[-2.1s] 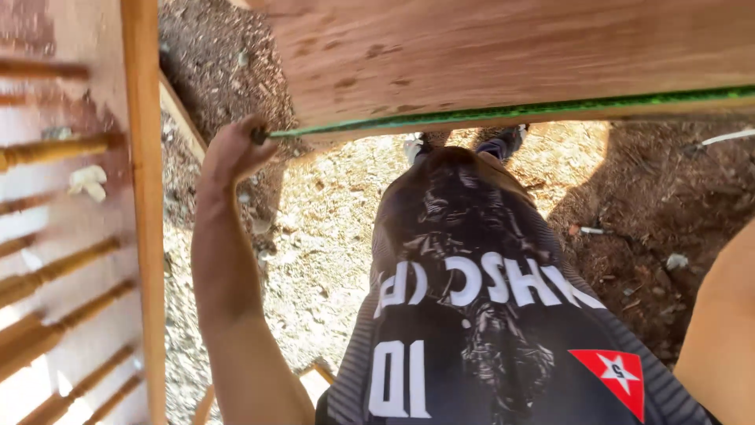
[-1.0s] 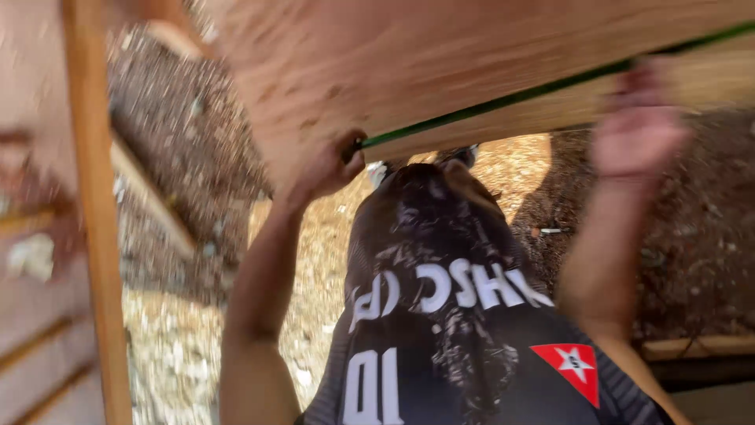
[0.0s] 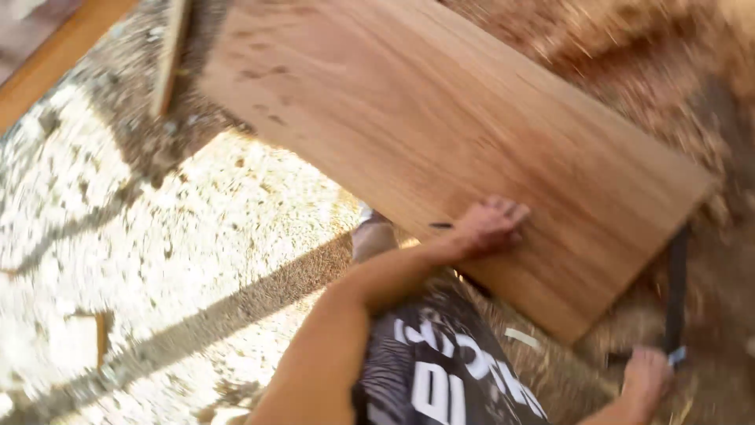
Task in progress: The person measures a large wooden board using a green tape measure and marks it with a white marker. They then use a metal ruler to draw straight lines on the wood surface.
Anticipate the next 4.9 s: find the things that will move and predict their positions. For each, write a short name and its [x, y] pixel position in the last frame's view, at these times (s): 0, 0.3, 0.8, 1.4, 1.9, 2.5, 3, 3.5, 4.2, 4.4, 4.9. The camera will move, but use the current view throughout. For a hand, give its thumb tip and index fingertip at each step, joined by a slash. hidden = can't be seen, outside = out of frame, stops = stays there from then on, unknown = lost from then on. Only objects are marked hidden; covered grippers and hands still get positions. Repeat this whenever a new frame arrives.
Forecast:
white marker: hidden hidden hidden [296, 49] [326, 78] [328, 77] [323, 75] [275, 30] [240, 48] [246, 48] [251, 45]
metal try square ruler with black handle: [676, 301] [701, 290] [373, 13] [247, 44] [239, 31] [234, 25] [234, 26] [239, 29] [234, 17] [233, 17] [226, 11]
left hand: [518, 237]/[523, 207] [561, 246]/[551, 216] [409, 138]/[423, 66] [296, 133]/[300, 140] [282, 117]/[291, 125] [278, 117]/[289, 126] [279, 116]/[289, 126] [286, 120]/[292, 135] [281, 115]/[292, 129] [281, 114]/[291, 128] [275, 110]/[284, 127]
right hand: [635, 342]/[639, 335] [702, 297]/[697, 289] [420, 104]/[425, 94] [285, 82]/[295, 73] [337, 103]/[311, 94] [341, 102]/[312, 93] [335, 100]/[307, 92] [258, 45]/[282, 52] [253, 71]/[228, 70] [261, 70]/[235, 70] [266, 67]/[238, 68]

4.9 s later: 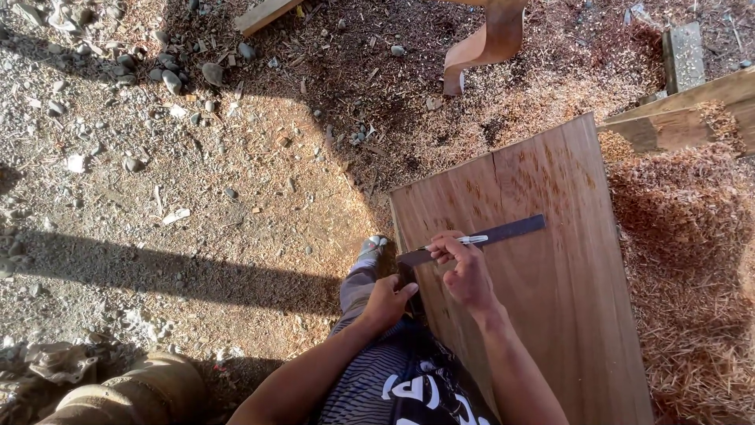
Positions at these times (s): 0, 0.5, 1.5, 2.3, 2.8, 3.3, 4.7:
white marker: [458, 242] [477, 234] [447, 238] [446, 239] [521, 225] [541, 220] [468, 325]
metal try square ruler with black handle: [478, 238] [468, 243] [483, 242] [481, 241] [468, 246] [471, 245] [458, 219]
left hand: [423, 284]/[409, 281] [418, 286]/[408, 292] [419, 288]/[411, 295] [417, 287]/[415, 292] [416, 287]/[415, 286] [415, 286]/[410, 292] [463, 321]/[460, 300]
right hand: [457, 272]/[431, 253] [466, 276]/[453, 248] [439, 260]/[428, 253] [446, 254]/[427, 251] [517, 248]/[494, 230] [534, 228]/[515, 224] [468, 352]/[449, 314]

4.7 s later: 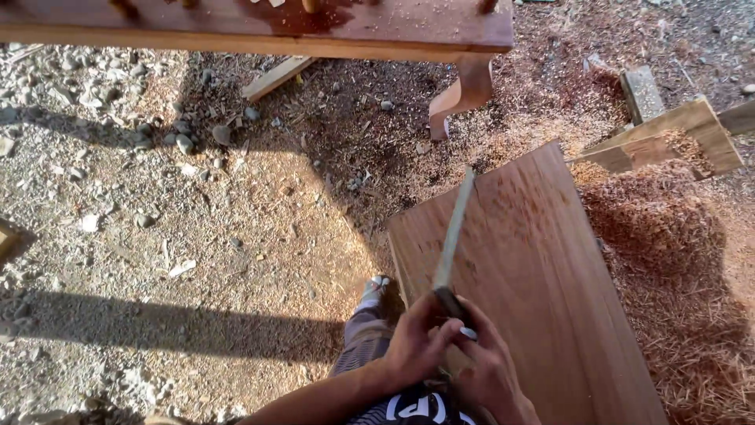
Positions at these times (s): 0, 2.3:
metal try square ruler with black handle: [452, 242] outside
left hand: [460, 323]/[456, 305] outside
right hand: [471, 362]/[449, 324] outside

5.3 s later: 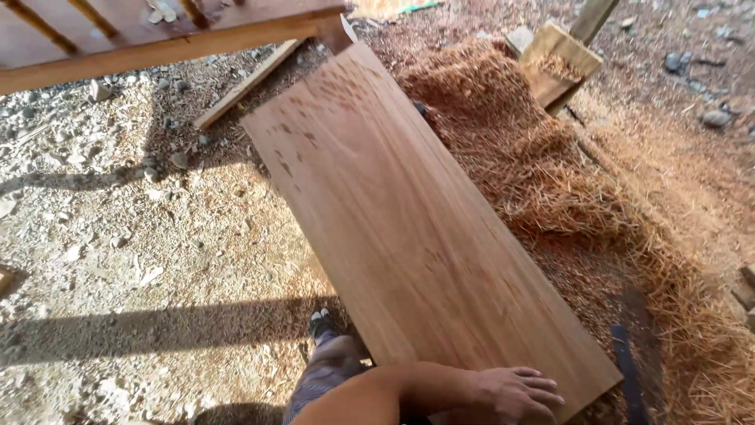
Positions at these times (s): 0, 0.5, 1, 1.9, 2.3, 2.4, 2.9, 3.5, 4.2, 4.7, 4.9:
white marker: hidden hidden [352, 242] [401, 143] [409, 106] [411, 108] [409, 94] [399, 92] [394, 86] [388, 86] [380, 80]
hand saw with dark blade: hidden hidden [239, 221] [298, 147] [316, 147] [320, 150] [320, 136] [315, 134] [315, 132] [314, 131] [307, 128]
left hand: outside/[555, 420] [442, 354]/[481, 270] [155, 208]/[165, 170] [226, 167]/[220, 177] [235, 172]/[235, 186] [237, 177]/[238, 177] [233, 163]/[227, 165] [253, 157]/[256, 158] stops

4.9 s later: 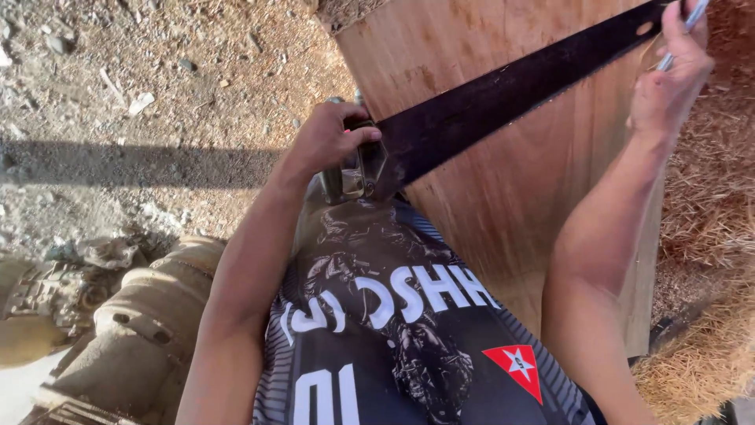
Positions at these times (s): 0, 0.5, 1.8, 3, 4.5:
white marker: [682, 35] [684, 32] [684, 15] [585, 20] outside
left hand: [381, 136]/[376, 125] [382, 132]/[375, 125] [423, 131]/[399, 91] [495, 140]/[515, 96] [488, 139]/[515, 100]
right hand: [670, 26]/outside [669, 69]/outside [664, 54]/outside [581, 56]/[545, 41] outside/[750, 12]

